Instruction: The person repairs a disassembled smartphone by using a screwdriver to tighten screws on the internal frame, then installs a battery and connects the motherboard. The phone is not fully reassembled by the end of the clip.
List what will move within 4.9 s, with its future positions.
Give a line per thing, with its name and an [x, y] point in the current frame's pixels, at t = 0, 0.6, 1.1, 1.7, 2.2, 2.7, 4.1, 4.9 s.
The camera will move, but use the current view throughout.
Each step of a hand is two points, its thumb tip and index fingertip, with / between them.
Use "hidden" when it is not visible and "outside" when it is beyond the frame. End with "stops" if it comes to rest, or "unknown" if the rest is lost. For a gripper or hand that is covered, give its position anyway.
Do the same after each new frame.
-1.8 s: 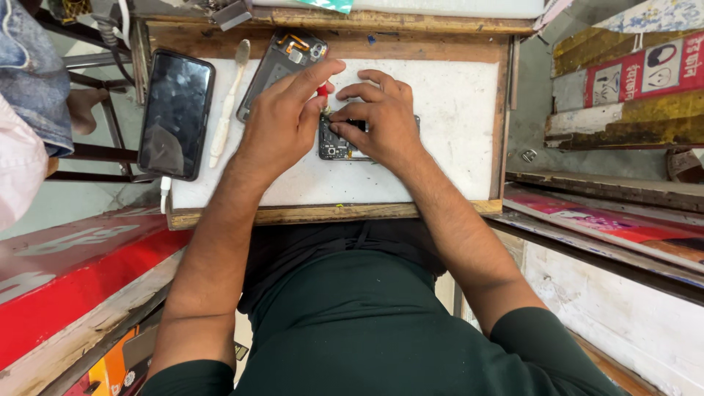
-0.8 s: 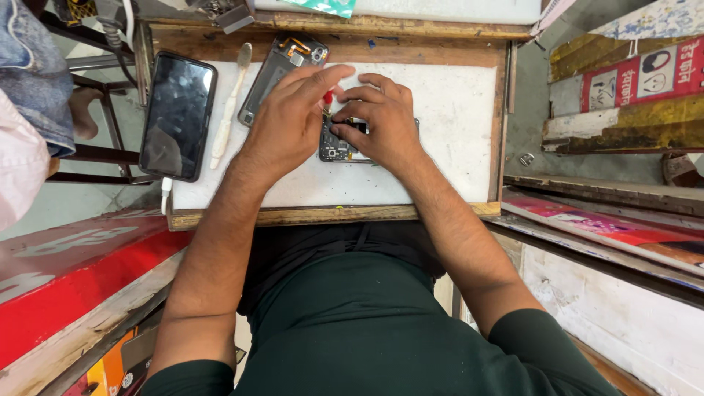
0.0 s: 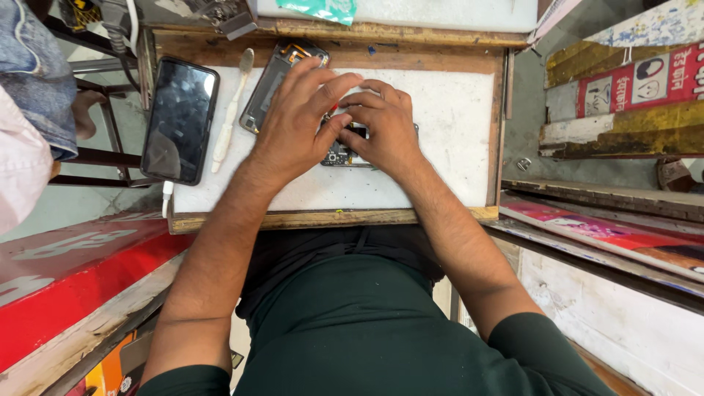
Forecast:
red-handled screwdriver: [332, 108] [327, 107] [324, 99] [284, 98] [270, 108] [279, 144] [279, 140] [296, 147]
left hand: [337, 110]/[353, 78] [332, 111]/[347, 81] [329, 110]/[331, 66] [303, 102]/[272, 57] [290, 109]/[251, 68] [299, 150]/[260, 109] [300, 144]/[263, 106] [327, 165]/[332, 154]
right hand: [337, 137]/[342, 122] [336, 136]/[340, 108] [337, 134]/[340, 106] [334, 137]/[336, 110] [342, 154]/[338, 124] [342, 152]/[338, 126] [341, 172]/[328, 165] [337, 164]/[323, 138]

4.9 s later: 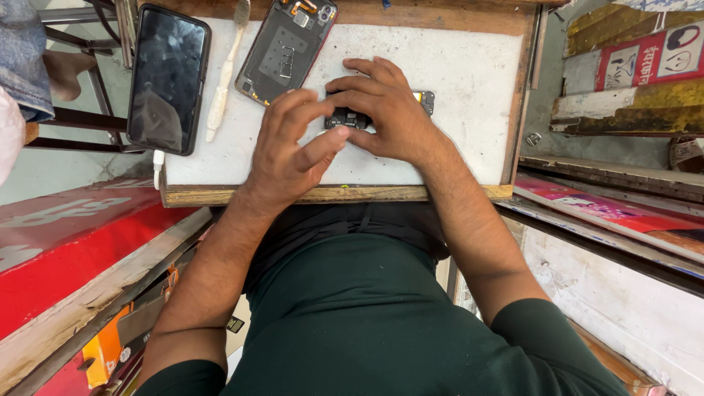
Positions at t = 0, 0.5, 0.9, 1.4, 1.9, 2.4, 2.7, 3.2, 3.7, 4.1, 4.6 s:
red-handled screwdriver: [300, 114] [313, 120] [281, 111] [285, 112] [279, 109] [285, 112] [308, 128] hidden hidden hidden hidden
left hand: [333, 135]/[340, 123] [324, 128]/[313, 89] [295, 115]/[265, 73] [297, 119]/[269, 76] [301, 113]/[262, 76] [306, 115]/[270, 79] [327, 129]/[307, 105] [328, 138]/[345, 113] [335, 138]/[351, 112] [334, 133]/[350, 104] [333, 134]/[348, 106]

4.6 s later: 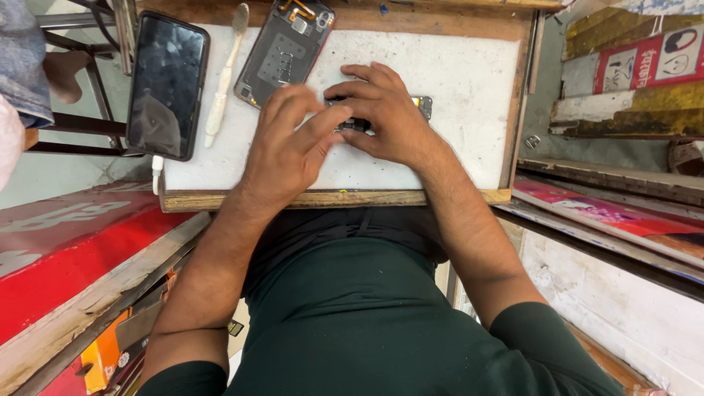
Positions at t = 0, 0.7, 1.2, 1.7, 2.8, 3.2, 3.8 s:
left hand: [331, 139]/[346, 112] [327, 141]/[352, 119] [327, 145]/[351, 119] [326, 146]/[347, 118] [330, 145]/[347, 119] [338, 149]/[349, 126] [334, 136]/[330, 109]
right hand: [339, 139]/[329, 112] [353, 119]/[335, 95] [335, 137]/[319, 86] [333, 135]/[324, 86] [333, 135]/[332, 95] [338, 143]/[335, 91] [371, 152]/[371, 93]

